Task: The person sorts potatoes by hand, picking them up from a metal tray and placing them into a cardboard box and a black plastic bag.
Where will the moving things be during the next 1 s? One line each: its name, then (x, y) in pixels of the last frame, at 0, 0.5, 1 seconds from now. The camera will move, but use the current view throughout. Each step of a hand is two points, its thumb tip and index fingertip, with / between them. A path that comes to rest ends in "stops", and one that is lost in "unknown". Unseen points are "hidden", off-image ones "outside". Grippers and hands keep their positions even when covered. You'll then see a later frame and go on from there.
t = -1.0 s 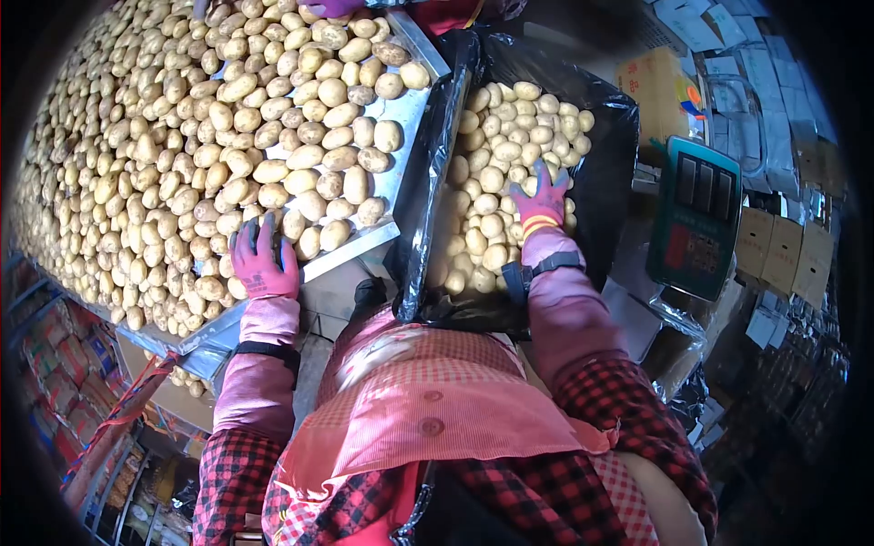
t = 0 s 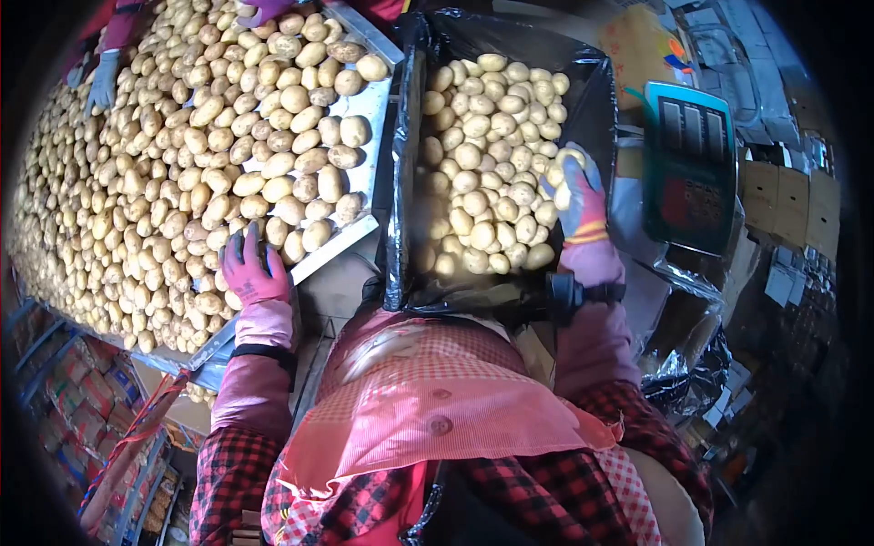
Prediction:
right hand: (558, 157)/(558, 147) (457, 191)/(444, 159) (526, 112)/(544, 102)

